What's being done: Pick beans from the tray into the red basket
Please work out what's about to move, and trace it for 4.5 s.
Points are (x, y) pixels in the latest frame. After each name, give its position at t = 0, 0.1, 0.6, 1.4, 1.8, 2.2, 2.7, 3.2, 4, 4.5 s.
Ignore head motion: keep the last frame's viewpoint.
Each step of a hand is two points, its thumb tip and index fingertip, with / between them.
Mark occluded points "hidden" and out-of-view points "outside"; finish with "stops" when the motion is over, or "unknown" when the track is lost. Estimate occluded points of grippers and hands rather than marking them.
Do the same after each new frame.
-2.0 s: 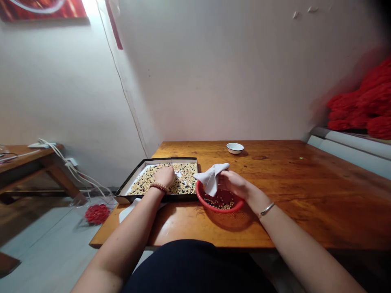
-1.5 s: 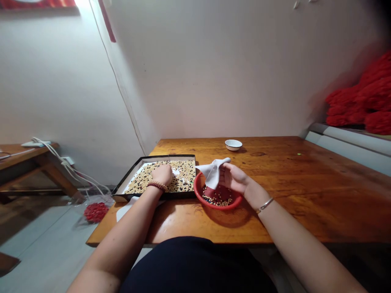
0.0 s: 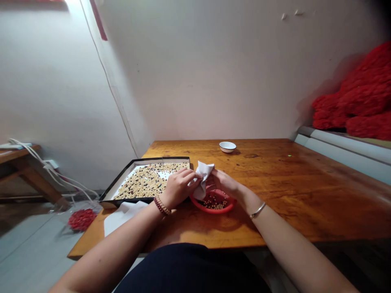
white cloth: (202, 178) (201, 179) (204, 177) (203, 179) (204, 178) (203, 180) (204, 183) (207, 187) (207, 179) (207, 179)
left hand: (200, 178)/(199, 180) (200, 178)/(199, 180) (200, 180)/(201, 181) (199, 178)/(199, 180) (199, 179)/(200, 181) (200, 178)/(198, 178) (196, 175)/(196, 173) (176, 180)/(175, 182) stops
right hand: (205, 169)/(200, 178) (206, 169)/(200, 179) (202, 172)/(203, 181) (205, 179)/(202, 178) (199, 181)/(201, 180) (201, 182)/(200, 178) (204, 183)/(202, 179) (207, 180)/(206, 180) (210, 168)/(206, 170) (211, 168)/(207, 171)

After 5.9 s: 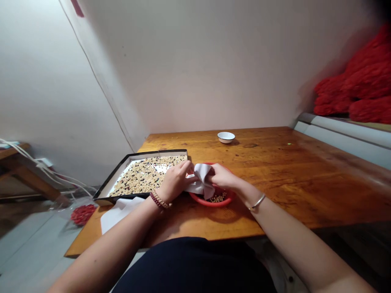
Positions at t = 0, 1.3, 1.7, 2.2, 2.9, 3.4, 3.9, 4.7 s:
white cloth: (201, 179) (204, 170) (204, 171) (204, 171) (206, 172) (202, 177) (201, 173) (209, 166)
left hand: (197, 173)/(191, 172) (178, 175)/(177, 178) (178, 174)/(178, 177) (178, 175)/(176, 178) (201, 174)/(198, 175) (201, 175)/(197, 175) (196, 170)/(190, 168) (158, 169)/(162, 168)
right hand: (204, 180)/(203, 180) (208, 162)/(203, 164) (208, 162)/(202, 165) (208, 162)/(202, 165) (207, 169)/(199, 167) (202, 177)/(195, 173) (204, 175)/(202, 174) (210, 159)/(208, 161)

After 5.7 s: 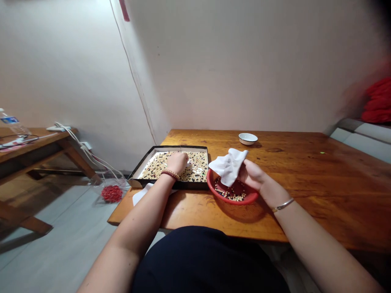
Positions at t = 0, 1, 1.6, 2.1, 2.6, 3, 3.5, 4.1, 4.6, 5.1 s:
white cloth: (229, 166) (223, 172) (227, 167) (230, 162) (228, 168) (229, 168) (226, 176) (229, 170) (234, 163) (234, 164)
left hand: (187, 159)/(187, 161) (203, 156)/(199, 153) (182, 162)/(183, 162) (214, 161)/(215, 161) (221, 166)/(221, 167) (224, 171)/(224, 171) (226, 172)/(220, 170) (184, 162)/(182, 164) (185, 162)/(185, 163) (186, 162)/(184, 159)
right hand: (231, 156)/(227, 160) (226, 175)/(220, 171) (227, 166)/(224, 162) (230, 156)/(225, 160) (226, 166)/(225, 168) (228, 166)/(229, 168) (226, 178)/(223, 178) (226, 165)/(224, 163) (231, 152)/(233, 157) (230, 151)/(232, 157)

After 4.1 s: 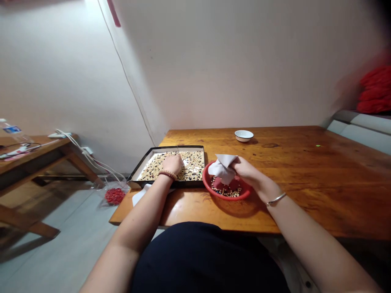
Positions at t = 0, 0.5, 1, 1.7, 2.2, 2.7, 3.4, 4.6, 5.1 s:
white cloth: (223, 168) (227, 161) stops
left hand: (181, 163)/(180, 164) (183, 162)/(182, 163) (183, 162)/(182, 159) (185, 160)/(188, 155) (197, 169)/(198, 161) (196, 169)/(194, 162) (197, 168)/(193, 163) (187, 162)/(187, 165) (188, 164)/(188, 166)
right hand: (220, 163)/(219, 162) (225, 150)/(226, 155) (224, 150)/(225, 156) (224, 151)/(225, 155) (223, 151)/(225, 154) (223, 151)/(224, 154) (225, 149)/(226, 153) (224, 150)/(225, 154) (223, 153)/(224, 156)

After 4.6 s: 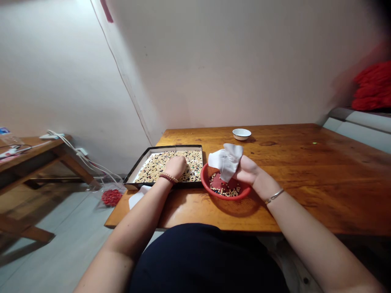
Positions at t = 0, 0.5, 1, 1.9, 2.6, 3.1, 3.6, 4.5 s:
white cloth: (225, 160) (226, 162) (226, 162) hidden (220, 170) (218, 167) (216, 169) (222, 162)
left hand: (185, 162)/(185, 164) (186, 164)/(186, 165) (187, 167)/(186, 169) (186, 167)/(184, 169) (218, 174)/(219, 175) (215, 168)/(212, 170) (214, 169)/(208, 171) (184, 166)/(182, 168)

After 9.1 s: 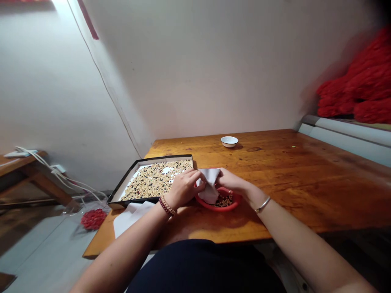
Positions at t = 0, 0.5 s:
left hand: (203, 181)/(201, 182) (202, 177)/(198, 175)

